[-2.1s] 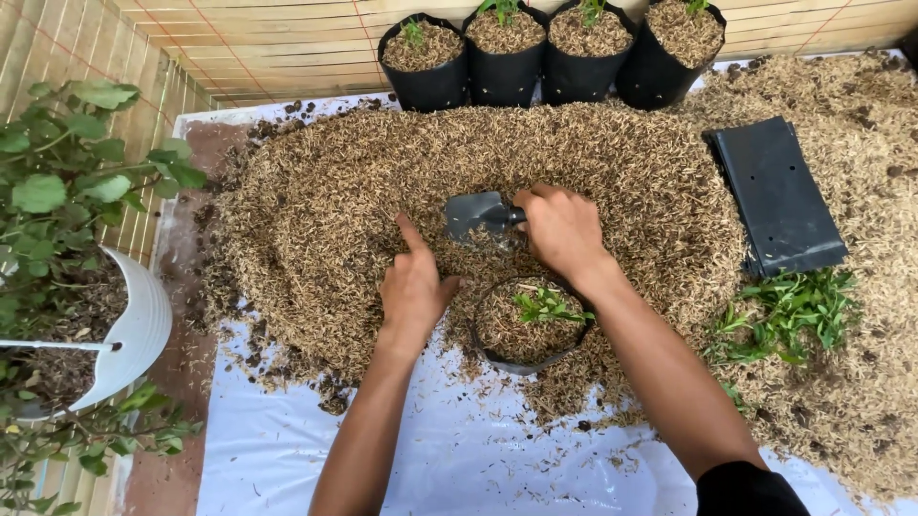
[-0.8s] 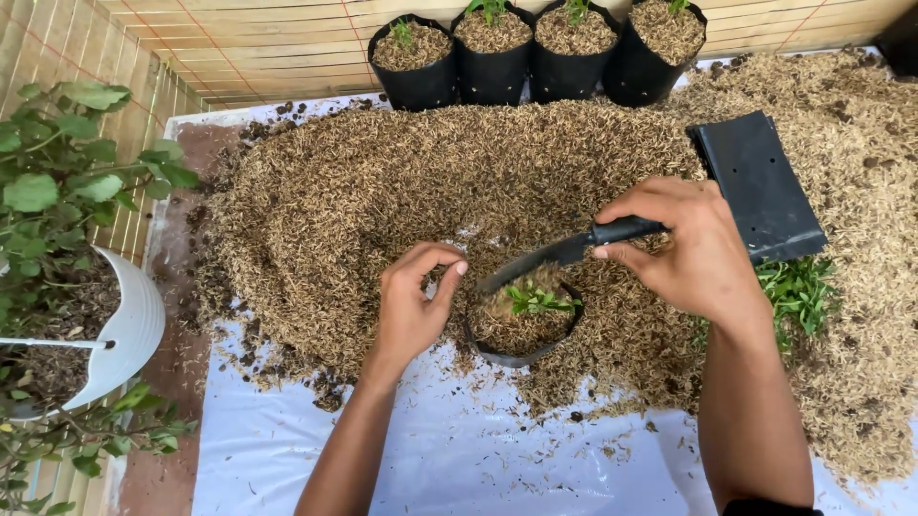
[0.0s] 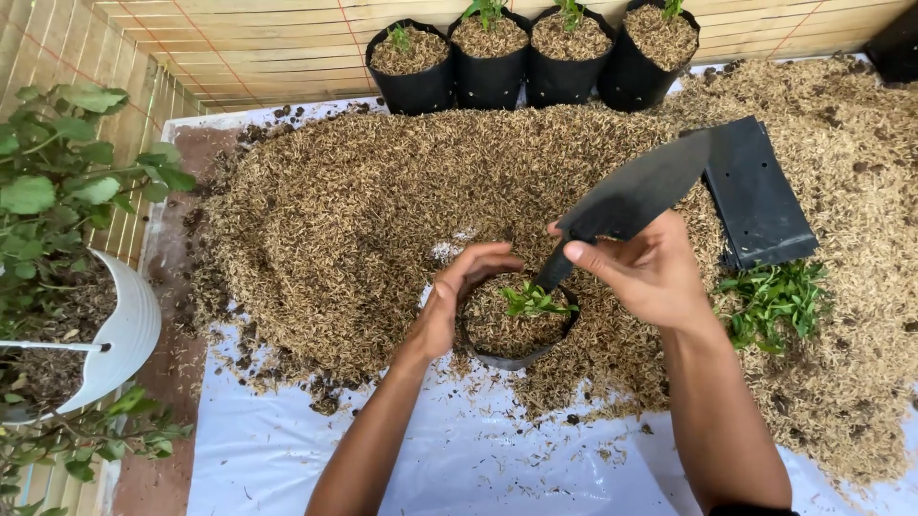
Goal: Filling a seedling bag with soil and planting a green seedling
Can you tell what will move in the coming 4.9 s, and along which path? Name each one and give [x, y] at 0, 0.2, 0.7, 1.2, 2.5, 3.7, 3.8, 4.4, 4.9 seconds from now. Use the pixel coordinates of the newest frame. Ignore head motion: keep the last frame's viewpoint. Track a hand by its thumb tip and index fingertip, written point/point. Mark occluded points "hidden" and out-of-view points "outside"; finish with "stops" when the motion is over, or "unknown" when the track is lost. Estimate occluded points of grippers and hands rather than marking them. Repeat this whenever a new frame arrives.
black hand trowel: [628, 201] [582, 239] [527, 268] [520, 282] [614, 276] [565, 328] [574, 326] [510, 341] [500, 294]
left hand: [432, 289]/[510, 244] [421, 285]/[522, 257] [433, 303]/[513, 263] [433, 293]/[522, 268] [482, 240]/[552, 285] [535, 305]/[543, 302] [517, 292]/[550, 277] [440, 298]/[513, 259] [444, 269]/[522, 257]
right hand: [565, 247]/[561, 225] [543, 278]/[535, 261] [507, 286]/[496, 278] [499, 294]/[490, 295] [570, 290]/[568, 269] [531, 326]/[526, 323] [539, 326]/[535, 321] [503, 331]/[488, 335] [485, 296]/[480, 297]

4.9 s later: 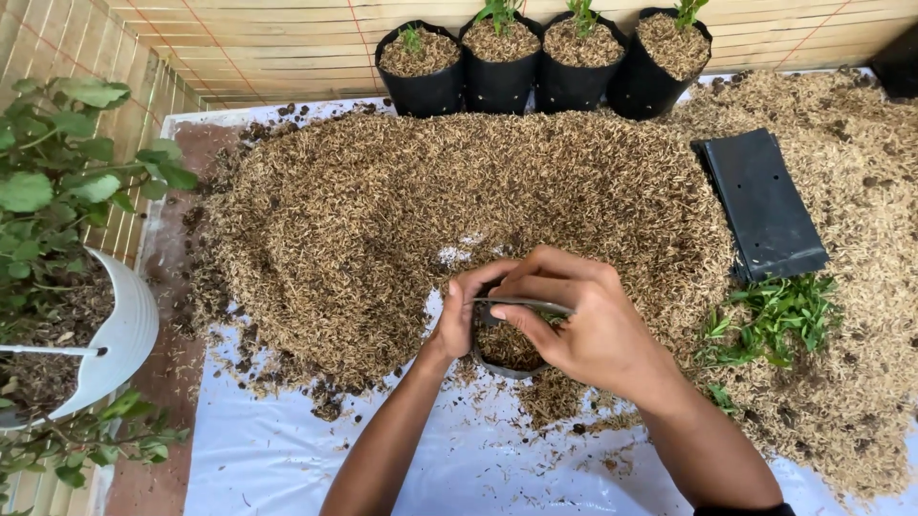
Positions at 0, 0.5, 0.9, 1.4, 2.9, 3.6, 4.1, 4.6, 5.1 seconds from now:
black hand trowel: [516, 305] [563, 306] [743, 283] [636, 292] [643, 281] [595, 292] [627, 286] [650, 305] [633, 327]
left hand: [454, 277]/[532, 265] [459, 283]/[539, 277] [526, 327]/[541, 282] [529, 334]/[523, 343] [496, 348]/[524, 281] [445, 266]/[536, 269] [489, 231]/[565, 270] [497, 242]/[568, 293] [480, 248]/[563, 283]
right hand: [501, 308]/[496, 308] [533, 311]/[531, 302] [654, 286]/[667, 267] [583, 300]/[592, 301] [581, 297]/[593, 283] [546, 293]/[548, 295] [579, 284]/[583, 284] [597, 309]/[602, 295] [586, 332]/[591, 323]

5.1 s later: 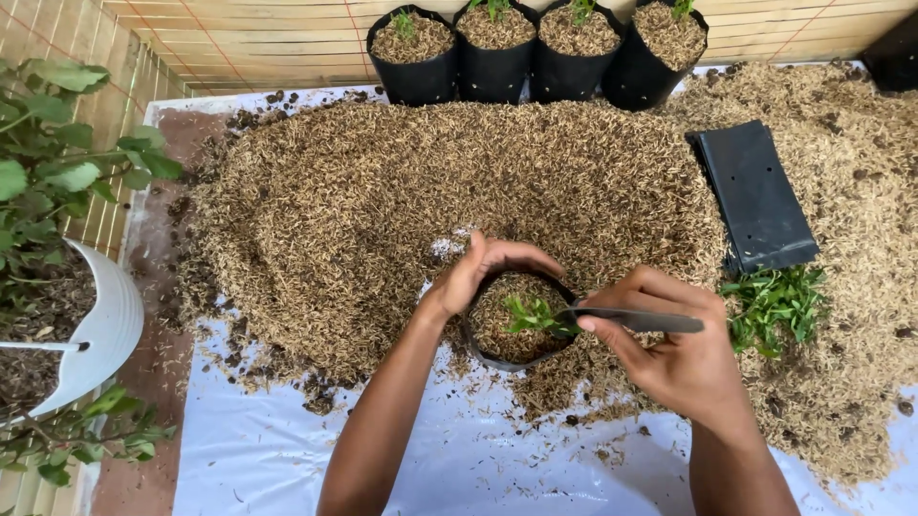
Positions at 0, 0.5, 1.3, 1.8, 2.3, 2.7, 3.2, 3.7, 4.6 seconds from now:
black hand trowel: [628, 318] [562, 353] [539, 320] [565, 185] [476, 220] [520, 219] [607, 195] [619, 237] [636, 289]
left hand: [475, 239]/[558, 275] [546, 367]/[465, 272] [546, 360]/[481, 277] [435, 269]/[444, 263] [442, 285]/[395, 243] [442, 251]/[451, 239] [494, 290]/[505, 279] [524, 323]/[520, 309] [525, 323]/[519, 322]
right hand: [582, 323]/[587, 314] [539, 359]/[527, 340] [511, 330]/[514, 312] [579, 213]/[570, 202] [493, 228]/[483, 215] [557, 225]/[531, 210] [618, 230]/[619, 229] [568, 253]/[567, 246] [586, 292]/[601, 306]

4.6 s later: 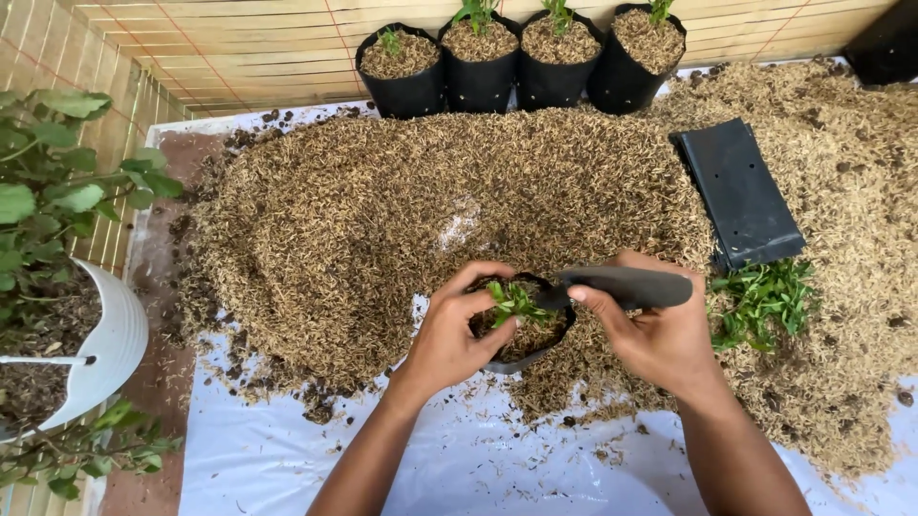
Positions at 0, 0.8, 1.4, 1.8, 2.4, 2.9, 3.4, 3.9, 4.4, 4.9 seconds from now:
black hand trowel: [617, 288] [582, 362] [581, 264] [546, 274] [495, 297] [543, 282] [577, 255] [601, 299] [570, 269] [524, 286]
left hand: [514, 325]/[509, 325] [515, 312]/[515, 314] [418, 314]/[494, 263] [428, 314]/[502, 271] [429, 300]/[512, 269] [426, 300]/[512, 268] [422, 300]/[510, 267] [422, 302]/[509, 269] [430, 309]/[517, 272] [430, 308]/[515, 275]
right hand: [569, 292]/[583, 305] [538, 361]/[543, 356] [530, 277]/[536, 268] [508, 287]/[522, 300] [477, 304]/[472, 306] [514, 299]/[518, 300] [551, 279]/[549, 256] [553, 309]/[562, 309] [524, 281]/[538, 287] [501, 306]/[505, 304]

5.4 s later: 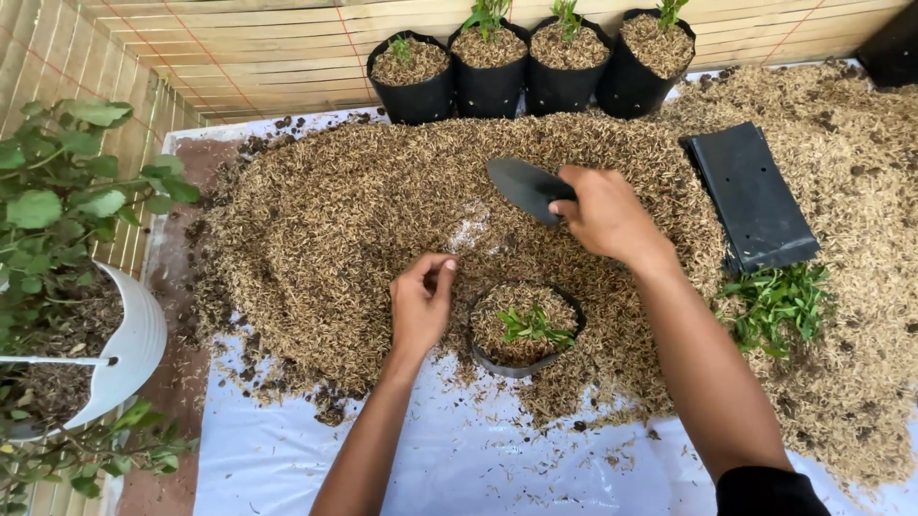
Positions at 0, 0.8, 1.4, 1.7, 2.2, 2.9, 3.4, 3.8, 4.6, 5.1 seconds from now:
black hand trowel: [534, 191] [513, 237] [543, 227] [543, 269] [624, 196] [614, 253] [630, 270] [619, 301] [571, 336] [644, 278]
left hand: [449, 267]/[457, 262] [473, 299]/[450, 265] [467, 273]/[468, 275] [472, 270]/[476, 270] [507, 325]/[517, 310] [500, 336]/[501, 324] [507, 354]/[505, 344] [528, 321]/[520, 322] [496, 357]/[499, 345] [511, 391]/[499, 312]
right hand: [556, 213]/[560, 213] [523, 238]/[527, 239] [583, 228]/[564, 225] [592, 263]/[557, 251] [597, 232]/[611, 186] [590, 270]/[597, 242] [597, 297]/[589, 275] [585, 320]/[576, 282] [550, 342]/[542, 322] [608, 296]/[606, 274]

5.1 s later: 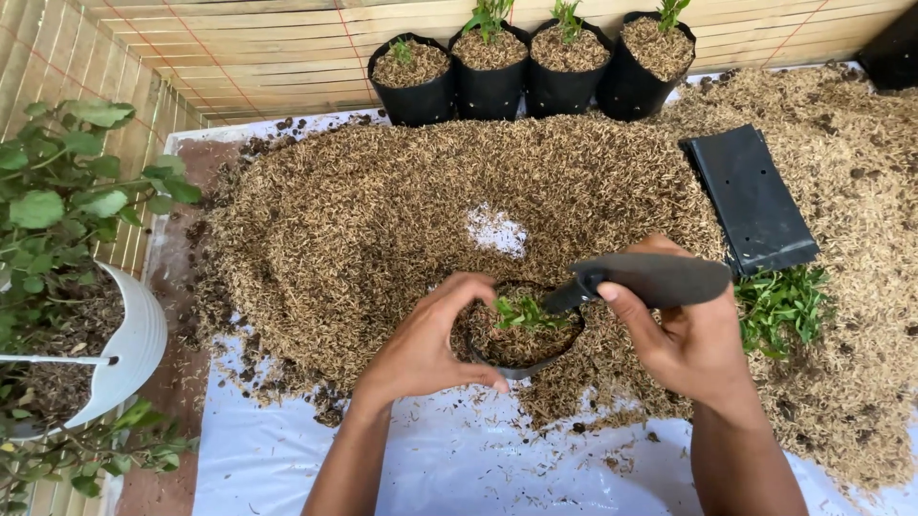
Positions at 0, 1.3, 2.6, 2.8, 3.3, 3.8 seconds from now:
black hand trowel: [641, 280] [639, 227] [529, 255] [539, 262] stops
left hand: [509, 391]/[498, 313] [520, 391]/[499, 279] [529, 392]/[493, 282] [529, 398]/[485, 285] [542, 395]/[481, 288] [535, 392]/[474, 286]
right hand: [606, 297]/[604, 275] [601, 255]/[591, 227] [558, 264]/[554, 239] [601, 337]/[573, 283] [537, 394]/[534, 287] [520, 394]/[532, 282]

